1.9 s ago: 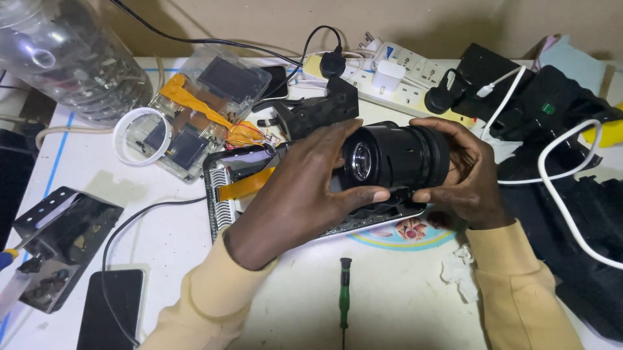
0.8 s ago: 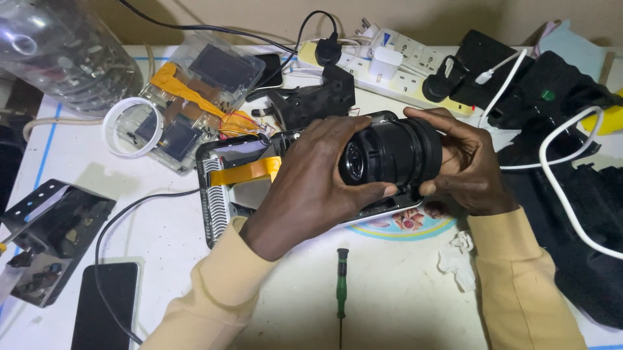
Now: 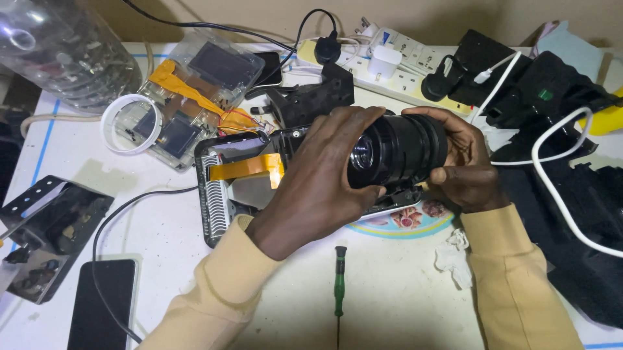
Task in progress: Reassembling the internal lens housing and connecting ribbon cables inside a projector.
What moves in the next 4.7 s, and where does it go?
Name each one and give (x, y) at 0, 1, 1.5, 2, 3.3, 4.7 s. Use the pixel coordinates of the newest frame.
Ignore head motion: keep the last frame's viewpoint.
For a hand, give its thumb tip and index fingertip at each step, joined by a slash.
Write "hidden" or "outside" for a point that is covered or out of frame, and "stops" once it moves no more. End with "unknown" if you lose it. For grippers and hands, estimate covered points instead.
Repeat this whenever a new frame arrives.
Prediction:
left hand: (380, 190)/(381, 112) (404, 176)/(377, 131) (398, 184)/(376, 114) (407, 168)/(374, 123) (393, 193)/(387, 112) (400, 191)/(382, 126)
right hand: (434, 176)/(408, 113) (432, 186)/(414, 112) (436, 179)/(413, 110) (435, 180)/(414, 108) (438, 182)/(413, 111) (437, 197)/(425, 121)

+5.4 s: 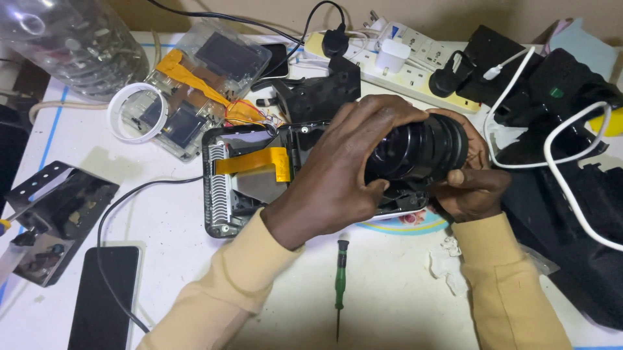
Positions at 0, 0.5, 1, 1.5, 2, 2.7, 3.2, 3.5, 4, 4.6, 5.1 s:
black lens sleeve ring: (395, 151) (397, 156) (399, 152) (399, 153) (393, 96) (404, 141) (399, 147) (399, 149) (391, 151) stops
left hand: (381, 188)/(426, 120) (411, 197)/(403, 116) (417, 190)/(421, 106) (421, 187)/(397, 117) (391, 135)/(362, 77) (414, 195)/(383, 108) (387, 196)/(381, 117) (402, 196)/(399, 103) (406, 197)/(411, 111) (405, 193)/(412, 112) (405, 192)/(407, 112)
right hand: (450, 180)/(431, 113) (447, 192)/(435, 117) (452, 189)/(435, 117) (450, 193)/(434, 117) (459, 182)/(437, 116) (460, 184)/(437, 118) (458, 187)/(437, 117) (452, 190)/(438, 118) (444, 193)/(437, 117) (445, 188)/(435, 115) (445, 186)/(434, 114)

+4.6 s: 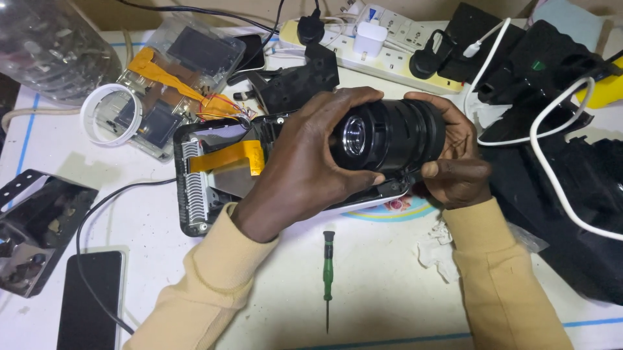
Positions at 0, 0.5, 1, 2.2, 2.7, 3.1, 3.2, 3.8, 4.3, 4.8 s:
open projector housing with orange ribbon cable: (294, 169) (294, 169) (294, 169) (294, 169) (294, 169) (294, 169) (294, 169) (294, 166) (290, 176) (309, 165)
black projector lens barrel: (391, 135) (393, 134) (394, 134) (394, 139) (389, 141) (404, 134) (408, 135) (408, 134) (407, 125) (419, 130)
black lens sleeve ring: (364, 136) (363, 135) (366, 135) (386, 135) (372, 137) (399, 125) (403, 127) (403, 127) (408, 118) (423, 125)
left hand: (381, 180)/(380, 95) (381, 178)/(375, 96) (377, 176)/(384, 95) (322, 136)/(349, 102) (333, 136)/(351, 112) (221, 122)/(211, 66) (217, 177)/(192, 94) (235, 241)/(155, 112) (271, 249)/(113, 91) (361, 227)/(224, 11)
right hand: (423, 172)/(411, 97) (423, 171)/(411, 96) (429, 169)/(412, 97) (438, 175)/(420, 109) (434, 175)/(417, 108) (459, 148)/(418, 105) (444, 159)/(424, 103) (405, 170)/(424, 105) (417, 159)/(416, 96) (411, 162)/(418, 96)

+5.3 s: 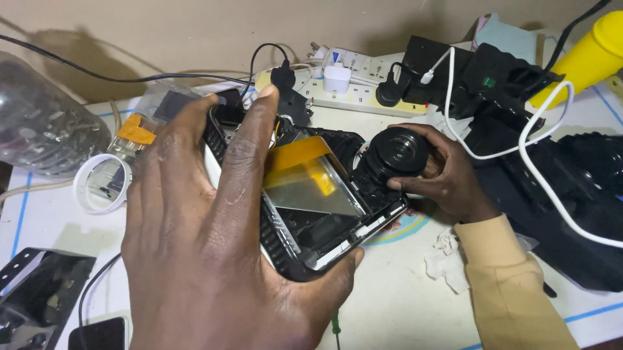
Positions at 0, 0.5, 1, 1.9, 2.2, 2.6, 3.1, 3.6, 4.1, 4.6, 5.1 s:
open projector housing with orange ribbon cable: (304, 190) (304, 190) (304, 190) (296, 195) (295, 197) (294, 197) (295, 199) (293, 203) (273, 220) (259, 227) (268, 224)
black projector lens barrel: (396, 157) (392, 154) (393, 156) (394, 162) (394, 161) (392, 159) (393, 161) (392, 162) (384, 166) (371, 172) (374, 169)
black lens sleeve ring: (400, 152) (397, 150) (398, 152) (399, 157) (400, 157) (397, 154) (398, 156) (397, 157) (386, 163) (371, 168) (365, 170)
left hand: (362, 250)/(268, 94) (355, 255)/(271, 101) (362, 247)/(276, 98) (316, 279)/(257, 108) (315, 281)/(254, 113) (316, 282)/(262, 113) (319, 281)/(268, 113) (314, 285)/(265, 112) (252, 284)/(190, 160) (228, 308)/(163, 214) (234, 307)/(185, 220)
right hand: (390, 187)/(395, 131) (391, 188)/(394, 121) (403, 189)/(392, 128) (390, 196)/(404, 137) (388, 195)/(409, 138) (391, 194)/(401, 134) (394, 196)/(400, 133) (395, 197)/(402, 135) (396, 200)/(389, 139) (390, 208)/(372, 132) (392, 211)/(386, 133)

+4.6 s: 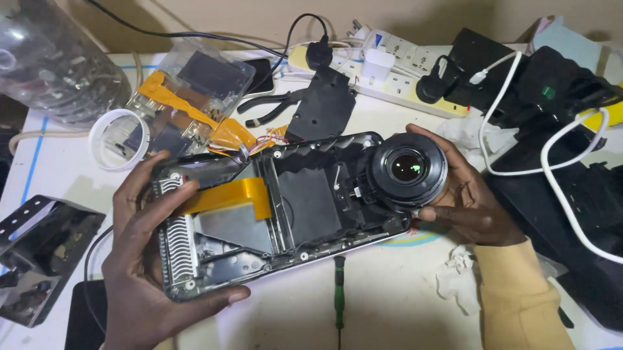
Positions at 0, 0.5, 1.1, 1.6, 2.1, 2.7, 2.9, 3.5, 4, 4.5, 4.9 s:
open projector housing with orange ribbon cable: (282, 212) (291, 210) (296, 210) (296, 209) (297, 206) (304, 206) stops
black projector lens barrel: (407, 172) (410, 169) (415, 161) (412, 163) (400, 169) (399, 173) (397, 172) (388, 176) stops
black lens sleeve ring: (407, 168) (400, 168) (403, 158) (396, 162) (376, 173) (374, 180) (370, 180) (363, 182) stops
left hand: (245, 293)/(190, 186) (249, 292)/(210, 194) (256, 290)/(214, 191) (258, 289)/(216, 189) (259, 287)/(219, 187) (369, 218)/(367, 150) (372, 214)/(370, 152) (359, 217)/(353, 159) (384, 215)/(361, 137) (385, 213)/(369, 153) (381, 216)/(368, 154)
right hand: (423, 214)/(413, 129) (420, 216)/(427, 132) (434, 200)/(432, 129) (434, 200)/(433, 120) (422, 207)/(419, 127) (413, 209)/(418, 128) (414, 210)/(417, 125) (418, 186)/(411, 132) (420, 186)/(409, 135) (408, 192)/(405, 134) (425, 184)/(407, 137)

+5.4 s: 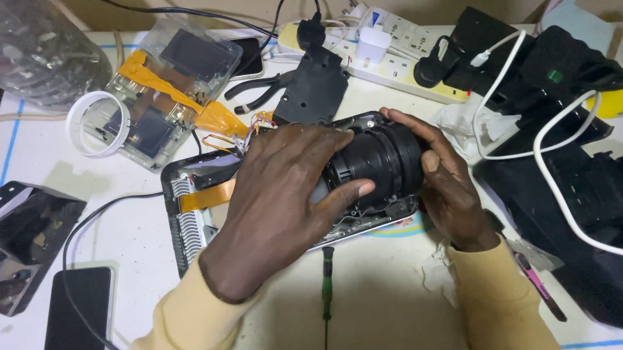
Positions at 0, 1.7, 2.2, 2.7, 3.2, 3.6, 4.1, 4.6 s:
open projector housing with orange ribbon cable: (288, 193) (288, 193) (286, 203) (276, 211) (266, 216) stops
black projector lens barrel: (377, 163) (365, 174) stops
black lens sleeve ring: (349, 170) (337, 181) stops
black moulded plastic cover: (578, 224) (578, 224) (578, 224) (578, 224) outside outside (537, 264) (334, 337)
left hand: (371, 186)/(351, 136) outside (224, 253)/(174, 161) (205, 258)/(148, 174) (171, 274)/(117, 204) (149, 261)/(98, 207) outside/(274, 317) outside/(307, 290)
right hand: (429, 154)/(392, 116) (423, 195)/(424, 159) (433, 264)/(431, 234) (468, 215)/(467, 203) (541, 215)/(610, 191) (607, 241)/(598, 236) unknown

